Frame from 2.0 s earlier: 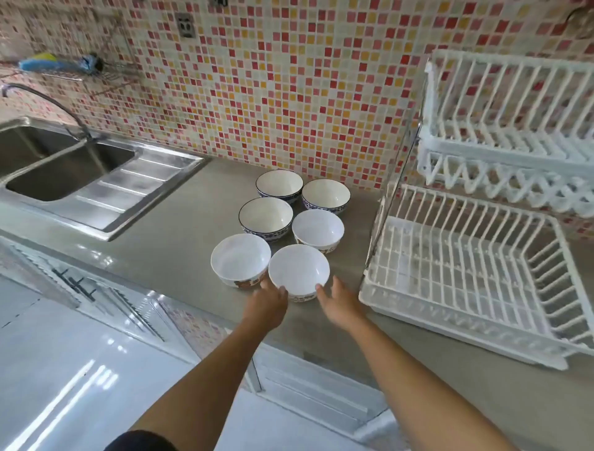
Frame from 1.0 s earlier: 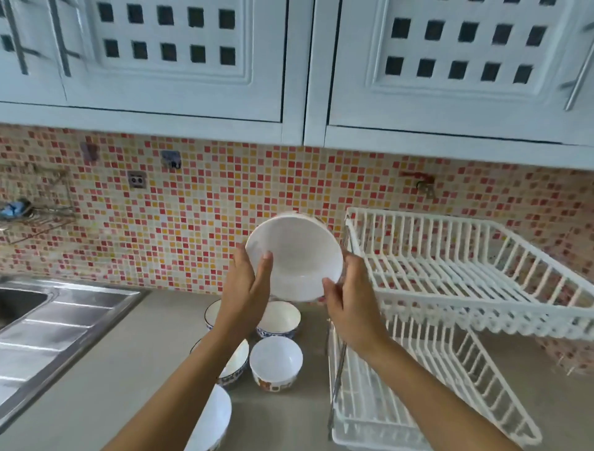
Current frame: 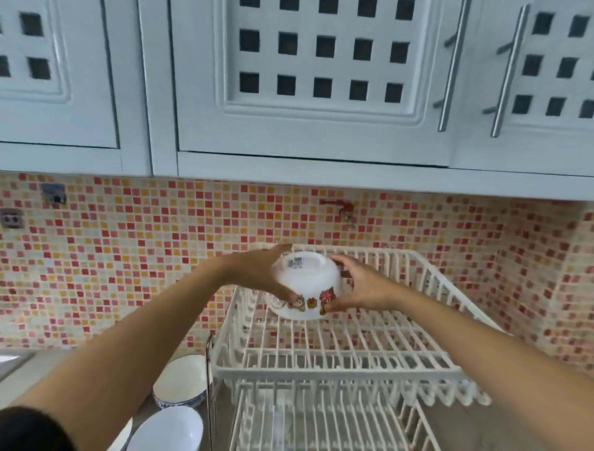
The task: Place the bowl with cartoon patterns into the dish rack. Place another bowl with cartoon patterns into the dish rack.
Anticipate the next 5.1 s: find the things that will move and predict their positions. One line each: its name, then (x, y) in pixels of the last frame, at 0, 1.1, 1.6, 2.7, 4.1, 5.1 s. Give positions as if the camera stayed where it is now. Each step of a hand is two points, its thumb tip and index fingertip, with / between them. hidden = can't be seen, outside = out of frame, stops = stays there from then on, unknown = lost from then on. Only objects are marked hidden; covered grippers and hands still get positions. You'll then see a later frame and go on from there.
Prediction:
white cartoon-patterned bowl: (304, 286) (290, 317) stops
white cartoon-patterned bowl: outside outside outside outside (297, 283) (293, 297)
left hand: (297, 298)/(297, 246) (260, 262)/(254, 236) (31, 383)/(19, 365) outside (292, 294)/(288, 258) (226, 265)/(221, 228)
right hand: (320, 309)/(324, 255) (281, 279)/(286, 232) (66, 365)/(97, 324) (11, 400)/(49, 399) (305, 313)/(298, 248) (224, 281)/(237, 233)

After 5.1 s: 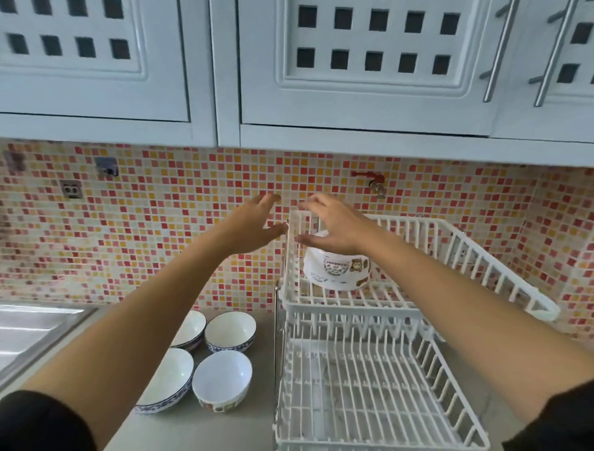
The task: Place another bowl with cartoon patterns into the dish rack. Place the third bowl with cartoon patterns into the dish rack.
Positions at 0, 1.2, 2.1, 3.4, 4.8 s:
white cartoon-patterned bowl: (222, 380) (225, 381) (213, 283) (351, 250) (343, 264)
left hand: (285, 225)/(276, 194) (205, 385)/(192, 392) (182, 315)/(187, 318) (359, 276)/(338, 224) (330, 246)/(311, 200)
right hand: (286, 238)/(291, 199) (239, 385)/(253, 382) (192, 303)/(236, 282) (367, 293)/(363, 233) (358, 268)/(370, 206)

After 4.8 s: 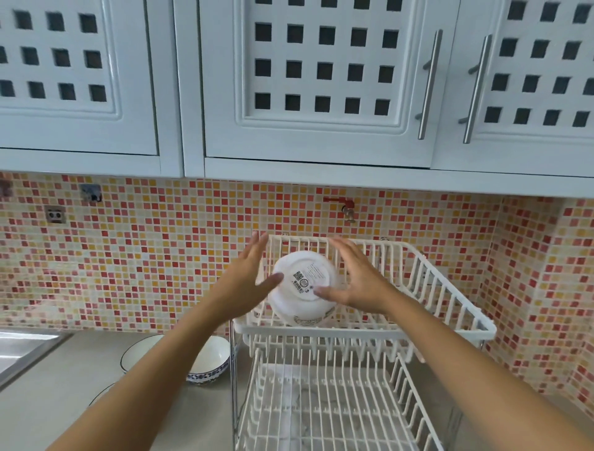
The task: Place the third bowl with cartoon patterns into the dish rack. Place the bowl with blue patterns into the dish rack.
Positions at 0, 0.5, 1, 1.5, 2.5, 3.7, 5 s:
blue-patterned bowl: (100, 395) (100, 395) (100, 395) (129, 409) (126, 235) (387, 274) (378, 292)
left hand: (282, 269)/(267, 226) (106, 301)/(108, 272) (78, 401)/(77, 390) (89, 419)/(87, 419) (53, 216)/(62, 217) (387, 292)/(376, 241) (301, 234)/(298, 205)
right hand: (307, 290)/(323, 231) (133, 297)/(161, 259) (135, 383)/(155, 366) (156, 402)/(163, 398) (187, 206)/(182, 212) (418, 301)/(404, 239) (316, 247)/(325, 214)

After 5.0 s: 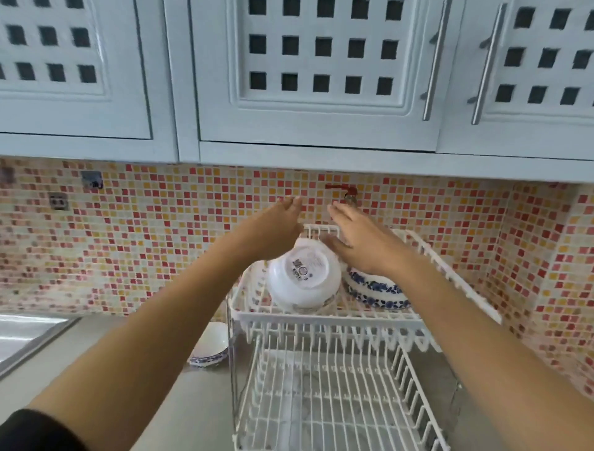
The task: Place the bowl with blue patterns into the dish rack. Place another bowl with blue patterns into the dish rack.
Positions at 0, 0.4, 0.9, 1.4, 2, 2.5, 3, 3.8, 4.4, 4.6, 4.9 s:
blue-patterned bowl: (153, 343) (153, 343) (153, 343) (153, 343) (149, 344) (112, 320) (60, 291) (320, 179) (400, 244) (394, 258) (385, 266)
left hand: (295, 222)/(292, 192) (121, 273)/(124, 243) (113, 382)/(112, 370) (127, 358)/(115, 359) (130, 362)/(131, 357) (86, 340)/(83, 321) (1, 253)/(49, 265) (294, 180)/(303, 141) (404, 258)/(396, 218) (396, 270)/(393, 235) (394, 282)/(379, 240)
right hand: (309, 235)/(320, 201) (149, 276)/(170, 239) (174, 365)/(202, 351) (165, 346)/(184, 332) (161, 337)/(174, 320) (141, 306)/(151, 303) (73, 281)/(102, 257) (350, 185)/(365, 152) (424, 263)/(418, 227) (414, 275)/(409, 239) (403, 284)/(393, 236)

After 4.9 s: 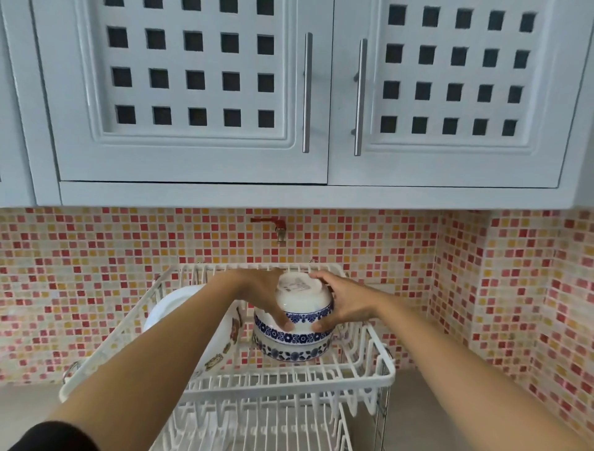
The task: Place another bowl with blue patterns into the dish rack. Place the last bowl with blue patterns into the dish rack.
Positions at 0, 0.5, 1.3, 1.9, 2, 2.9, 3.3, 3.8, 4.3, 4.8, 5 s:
blue-patterned bowl: (120, 413) (120, 413) (120, 413) (120, 413) (120, 413) (118, 410) (70, 413) outside outside (199, 249) (262, 260)
left hand: (295, 330)/(293, 278) (291, 338)/(285, 276) (65, 265)/(78, 248) outside outside (84, 425)/(76, 419) (24, 430)/(28, 412) outside outside (101, 243)/(152, 212) (229, 280)/(233, 231)
right hand: (309, 330)/(307, 273) (310, 338)/(303, 278) (76, 287)/(118, 249) (35, 407)/(83, 375) (60, 418)/(103, 390) (124, 428)/(148, 412) (86, 425)/(109, 396) outside outside (194, 248)/(247, 213) (286, 281)/(296, 231)

